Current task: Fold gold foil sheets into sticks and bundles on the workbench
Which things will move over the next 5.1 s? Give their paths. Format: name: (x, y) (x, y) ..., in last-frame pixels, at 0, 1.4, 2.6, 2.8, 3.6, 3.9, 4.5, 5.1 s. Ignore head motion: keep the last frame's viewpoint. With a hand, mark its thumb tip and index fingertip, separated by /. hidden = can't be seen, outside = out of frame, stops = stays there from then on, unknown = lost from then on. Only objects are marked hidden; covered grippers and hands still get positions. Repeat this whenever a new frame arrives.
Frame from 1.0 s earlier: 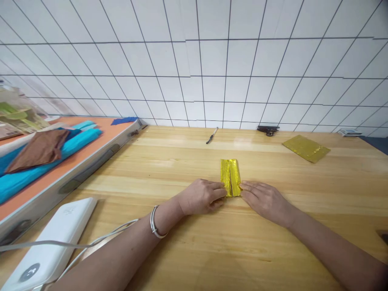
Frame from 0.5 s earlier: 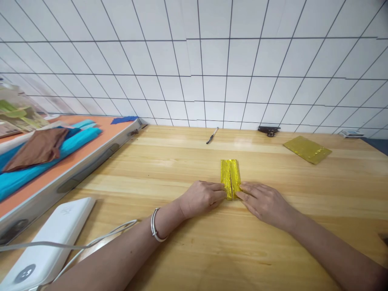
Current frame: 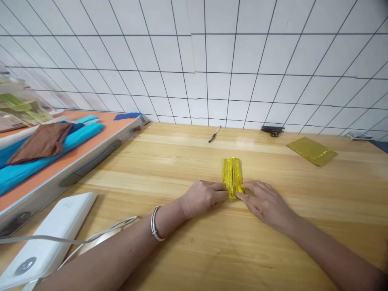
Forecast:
left hand: (224, 198)/(228, 199) (227, 193)/(229, 195) (226, 192)/(223, 194) (226, 191)/(221, 195) (226, 192)/(221, 193) (225, 194)/(228, 192) (236, 218)/(233, 211) (235, 233)/(235, 204)
right hand: (248, 199)/(238, 196) (245, 200)/(244, 196) (245, 196)/(244, 196) (245, 194)/(245, 198) (245, 194)/(248, 197) (243, 194)/(246, 193) (248, 194)/(245, 191) (249, 219)/(239, 202)

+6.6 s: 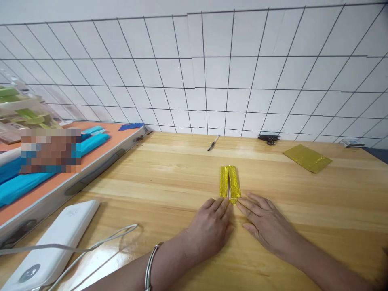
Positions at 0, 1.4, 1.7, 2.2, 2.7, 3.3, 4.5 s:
folded gold foil sheet: (230, 184) (243, 192) (248, 195) (237, 204) (234, 205) (234, 204) (227, 201)
left hand: (233, 225)/(235, 206) (236, 210)/(233, 209) (233, 208)/(233, 206) (222, 183)/(226, 183) (222, 188)/(225, 187) (220, 196)/(224, 187) (219, 196)/(224, 179)
right hand: (247, 223)/(238, 205) (252, 231)/(244, 221) (266, 198)/(265, 182) (254, 238)/(246, 233) (236, 192)/(228, 179) (234, 192)/(226, 179) (228, 193)/(222, 178)

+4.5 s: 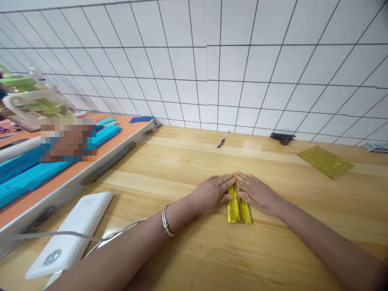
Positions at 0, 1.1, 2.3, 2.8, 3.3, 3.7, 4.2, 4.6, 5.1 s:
left hand: (231, 197)/(235, 179) (229, 192)/(235, 182) (232, 180)/(233, 180) (231, 191)/(235, 185) (232, 193)/(236, 181) (232, 209)/(235, 182) (233, 215)/(237, 178) stops
right hand: (239, 194)/(232, 178) (246, 192)/(239, 183) (246, 191)/(237, 181) (246, 190)/(237, 180) (244, 192)/(238, 179) (246, 202)/(240, 179) (248, 208)/(242, 173) (251, 213)/(243, 175) (253, 214)/(243, 173)

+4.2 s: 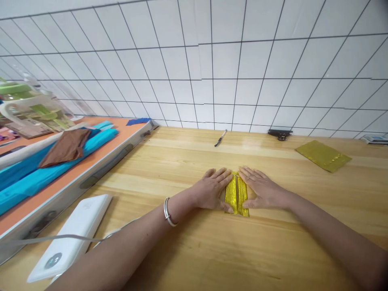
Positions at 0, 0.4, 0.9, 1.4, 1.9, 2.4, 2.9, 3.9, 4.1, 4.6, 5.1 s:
left hand: (231, 212)/(234, 175) (228, 213)/(233, 177) (230, 213)/(237, 177) (231, 214)/(238, 185) (231, 216)/(240, 185) (232, 214)/(240, 186) (234, 224)/(239, 200) (230, 207)/(233, 207) (230, 203)/(232, 205) (231, 200)/(232, 202) (233, 203)/(232, 204)
right hand: (246, 205)/(240, 171) (250, 209)/(241, 172) (251, 210)/(240, 171) (251, 210)/(240, 172) (251, 211)/(240, 173) (259, 214)/(248, 193) (256, 212)/(246, 210) (251, 210)/(247, 206) (251, 206)/(248, 208) (248, 206)/(247, 204) (247, 205)/(245, 204)

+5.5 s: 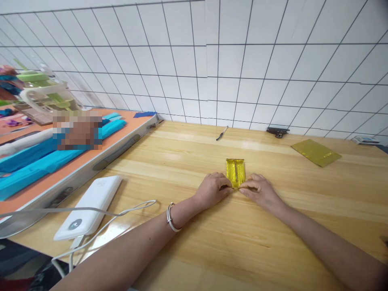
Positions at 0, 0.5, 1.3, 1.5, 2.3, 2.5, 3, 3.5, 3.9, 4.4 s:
left hand: (232, 190)/(231, 189) (232, 186)/(227, 188) (232, 185)/(227, 187) (231, 184)/(227, 187) (235, 201)/(237, 196) (233, 201)/(239, 195) (233, 201)/(242, 191) stops
right hand: (241, 190)/(240, 189) (240, 187)/(242, 190) (243, 186)/(244, 190) (243, 186)/(244, 189) (248, 187)/(245, 183) (251, 187)/(245, 183) (250, 188)/(248, 190) (250, 189)/(249, 191) (251, 189)/(250, 189) (253, 203)/(246, 191)

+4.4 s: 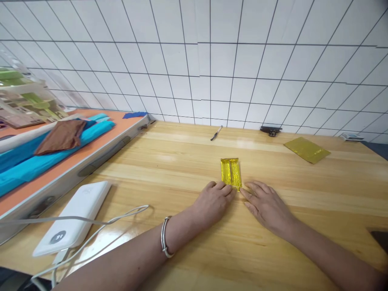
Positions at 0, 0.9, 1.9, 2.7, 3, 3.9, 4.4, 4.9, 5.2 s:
left hand: (229, 202)/(237, 193) (217, 205)/(221, 198) (223, 189)/(222, 189) (224, 190)/(221, 192) (223, 191)/(219, 191) (223, 191)/(225, 189) (227, 199)/(231, 195) (232, 208)/(234, 200) (236, 218)/(236, 200)
right hand: (249, 203)/(241, 191) (243, 208)/(235, 192) (243, 207)/(236, 192) (242, 191)/(244, 195) (242, 192)/(244, 195) (241, 193)/(244, 194) (242, 191)/(241, 192) (241, 191)/(240, 192) (245, 186)/(243, 187)

